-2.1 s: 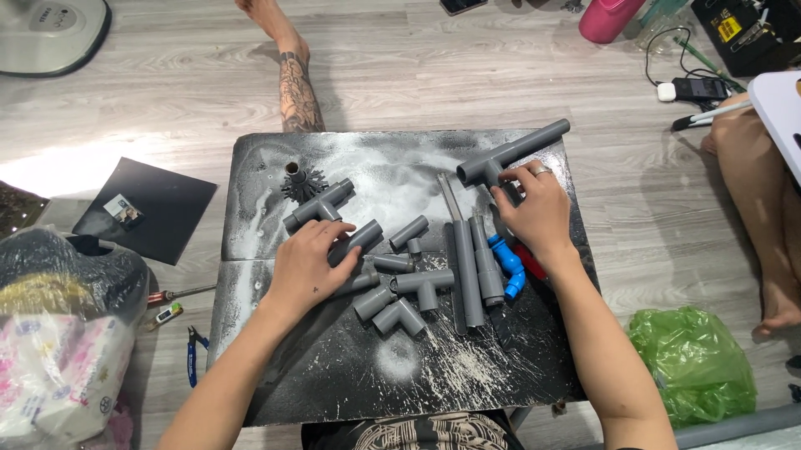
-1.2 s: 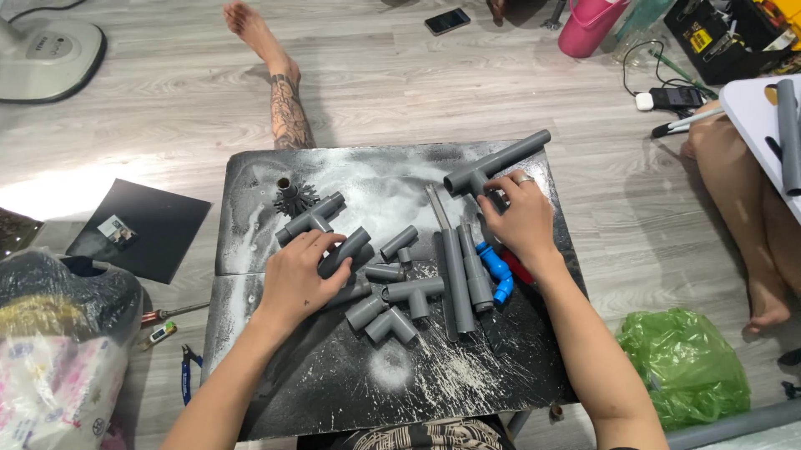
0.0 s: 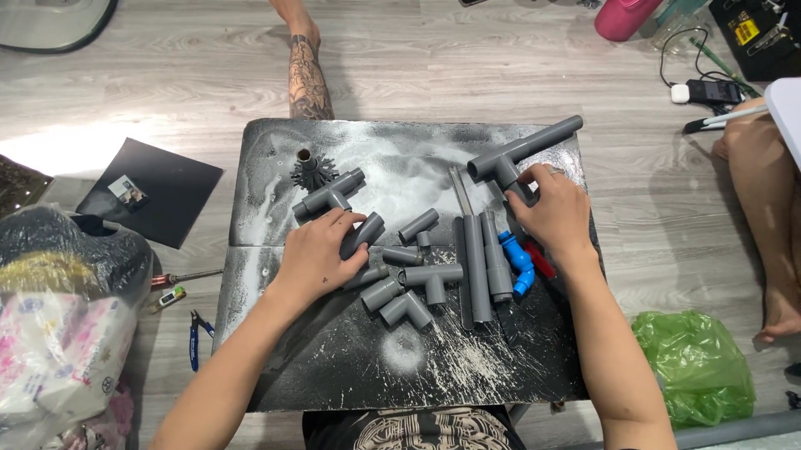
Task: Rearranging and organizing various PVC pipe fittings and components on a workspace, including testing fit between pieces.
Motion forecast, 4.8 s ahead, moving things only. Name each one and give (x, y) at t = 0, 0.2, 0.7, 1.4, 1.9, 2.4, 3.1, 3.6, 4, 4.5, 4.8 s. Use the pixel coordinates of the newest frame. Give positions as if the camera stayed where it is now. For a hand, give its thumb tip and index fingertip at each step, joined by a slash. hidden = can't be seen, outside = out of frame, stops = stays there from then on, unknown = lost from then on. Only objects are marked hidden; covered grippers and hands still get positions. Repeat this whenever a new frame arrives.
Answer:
left hand: (365, 245)/(361, 221) (365, 244)/(362, 222) (365, 246)/(362, 222) (365, 244)/(362, 220) (365, 244)/(362, 221) (371, 242)/(364, 215) (461, 380)/(464, 353) (387, 254)/(375, 234) (363, 219)/(358, 221) (374, 228)/(365, 191) (363, 221)/(359, 227)
right hand: (513, 195)/(525, 183) (513, 198)/(525, 183) (508, 195)/(516, 185) (507, 194)/(513, 189) (507, 195)/(513, 187) (506, 196)/(511, 188) (511, 196)/(516, 190) (504, 200)/(510, 192) stops

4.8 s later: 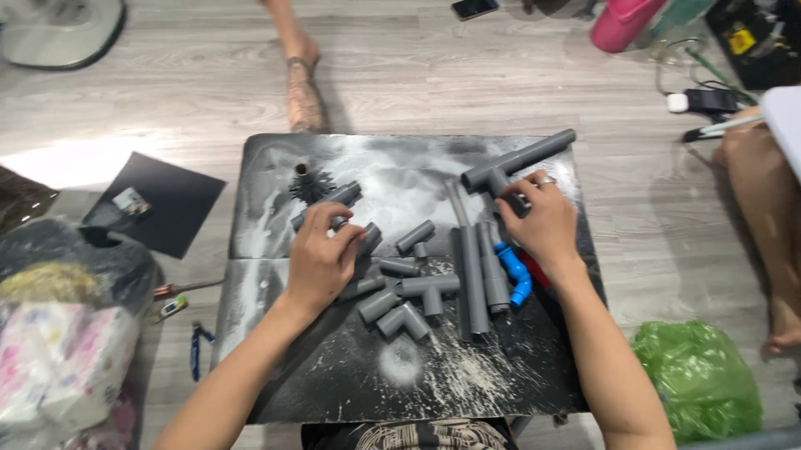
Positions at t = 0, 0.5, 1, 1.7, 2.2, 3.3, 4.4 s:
short straight gray PVC pipe: (362, 246) (360, 251) (367, 254) (361, 249) (357, 244) (370, 237) (383, 251)
gray PVC tee with short pipe inserts: (330, 202) (330, 202) (330, 202) (330, 202) (330, 202) (330, 202) (346, 217)
left hand: (361, 230)/(358, 236) (365, 242)/(363, 234) (379, 256)/(367, 242) (374, 252)/(361, 241) (369, 245)/(362, 228) (365, 251)/(360, 232) (337, 244)/(338, 214)
right hand: (501, 207)/(507, 199) (503, 206)/(510, 199) (504, 204)/(510, 199) (503, 207)/(511, 202) (503, 205)/(509, 200) (509, 209)/(522, 189) (509, 210)/(521, 190)

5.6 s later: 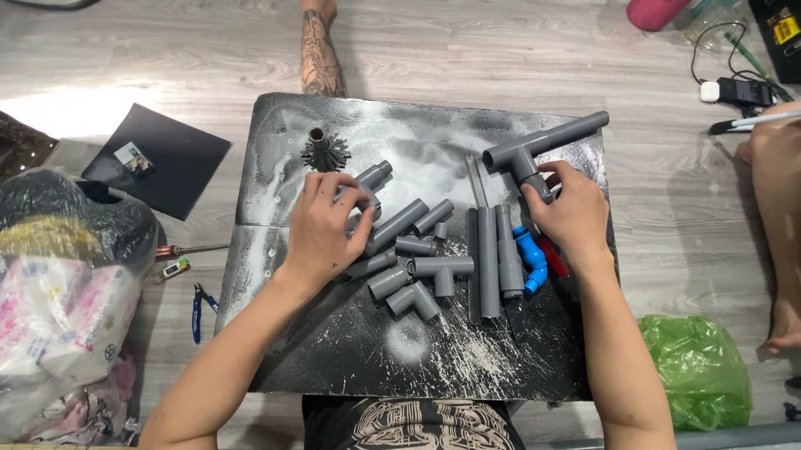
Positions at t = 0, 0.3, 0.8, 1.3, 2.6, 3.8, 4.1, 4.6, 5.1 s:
long gray PVC pipe assembly with tee and elbow: (526, 150) (525, 150) (526, 135) (485, 148) (434, 181) (436, 175) (433, 175) (462, 159) (543, 136)
short straight gray PVC pipe: (396, 226) (396, 226) (391, 209) (401, 205) (391, 229) (396, 231) (395, 230) (393, 231) (472, 142)
left hand: (371, 204)/(363, 203) (384, 220)/(361, 229) (386, 222)/(362, 221) (385, 219)/(368, 215) (382, 217)/(401, 214) (385, 223)/(409, 211) (384, 224)/(412, 218) (371, 200)/(403, 208) (388, 235)/(394, 223)
right hand: (528, 188)/(543, 170) (525, 192)/(540, 171) (526, 187)/(540, 156) (485, 206)/(497, 170) (452, 255)/(444, 214) (458, 246)/(453, 213) (456, 248)/(451, 215) (475, 226)/(480, 191) (525, 180)/(534, 178)

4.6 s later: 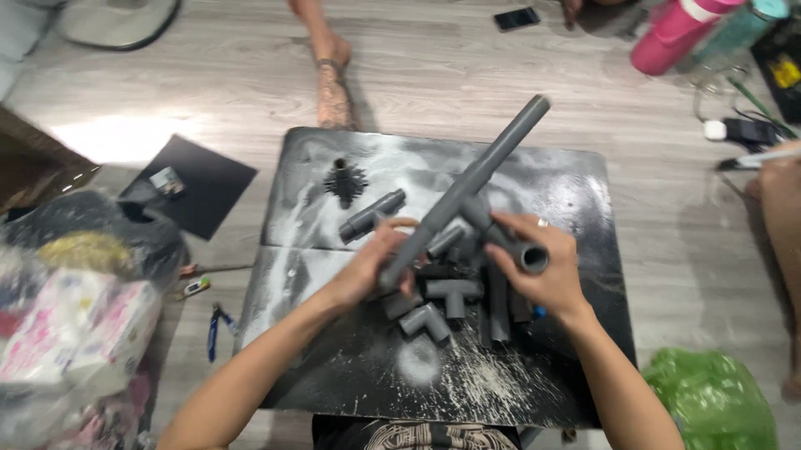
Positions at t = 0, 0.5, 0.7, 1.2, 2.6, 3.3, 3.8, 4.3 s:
long gray PVC pipe assembly with tee and elbow: (477, 186) (555, 167) (549, 173) (544, 178) stops
short straight gray PVC pipe: (411, 252) (487, 171) (484, 173) (478, 180) stops
left hand: (392, 222)/(421, 231) (405, 257)/(411, 245) (398, 267)/(424, 250) (409, 268)/(417, 263) (432, 306)/(429, 271) (432, 325)/(443, 277) (432, 322)/(433, 274) (431, 320)/(434, 276)
right hand: (489, 250)/(495, 216) (538, 207)/(546, 206) (534, 214)/(538, 208) (530, 226)/(534, 226) (528, 233)/(539, 229) stops

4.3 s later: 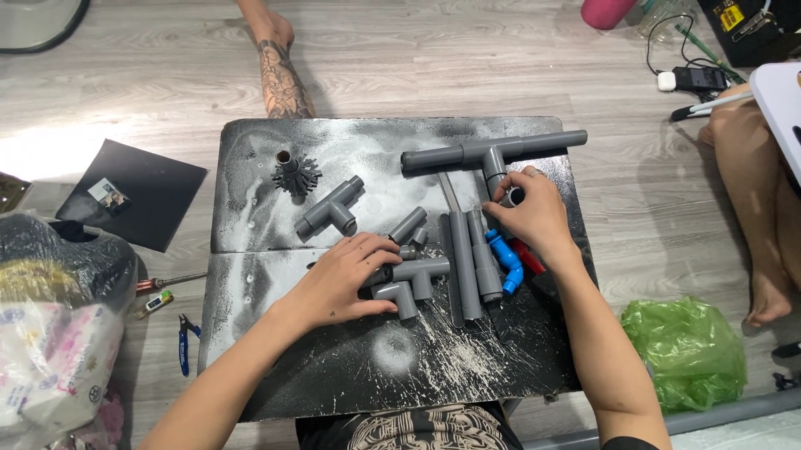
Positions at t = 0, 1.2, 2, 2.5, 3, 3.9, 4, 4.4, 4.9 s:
left hand: (397, 308)/(396, 262) (399, 306)/(395, 260) (398, 295)/(398, 259) (395, 271)/(400, 257) (393, 273)/(397, 258) (396, 252)/(390, 229) (382, 206)/(378, 198) (379, 112)/(391, 101) (397, 82)/(398, 81)
right hand: (489, 207)/(498, 203) (488, 205)/(497, 201) (488, 203)/(495, 199) (488, 203)/(495, 199) (486, 204)/(493, 200) (481, 206)/(502, 174) (484, 199)/(524, 146) (345, 283)/(292, 268) (243, 362)/(197, 390)

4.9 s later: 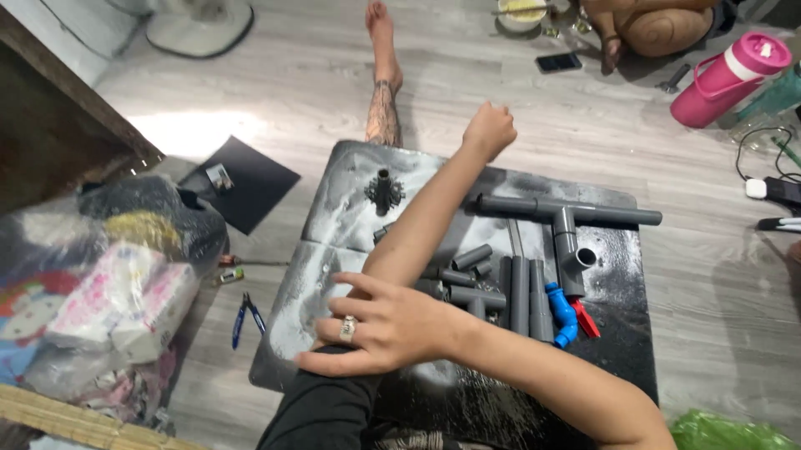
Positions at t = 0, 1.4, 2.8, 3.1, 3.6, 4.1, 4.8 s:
short straight gray PVC pipe: (507, 205) (507, 205) (507, 205) (507, 208) (510, 210) (493, 215) (492, 216)
gray PVC tee with short pipe inserts: (384, 233) hidden (409, 228) (415, 230) (422, 222) (420, 228) (421, 230)
left hand: (492, 136)/(494, 136) (488, 186)/(503, 174) (418, 233)/(415, 222) (431, 247)/(423, 219) (440, 241)/(440, 210) (439, 244)/(448, 214) (440, 246)/(449, 216)
right hand: (329, 339)/(295, 349) (479, 295)/(483, 291) (560, 271)/(580, 243) (554, 269)/(577, 244) (565, 271)/(584, 234) (559, 275)/(572, 231) (555, 273)/(575, 230)

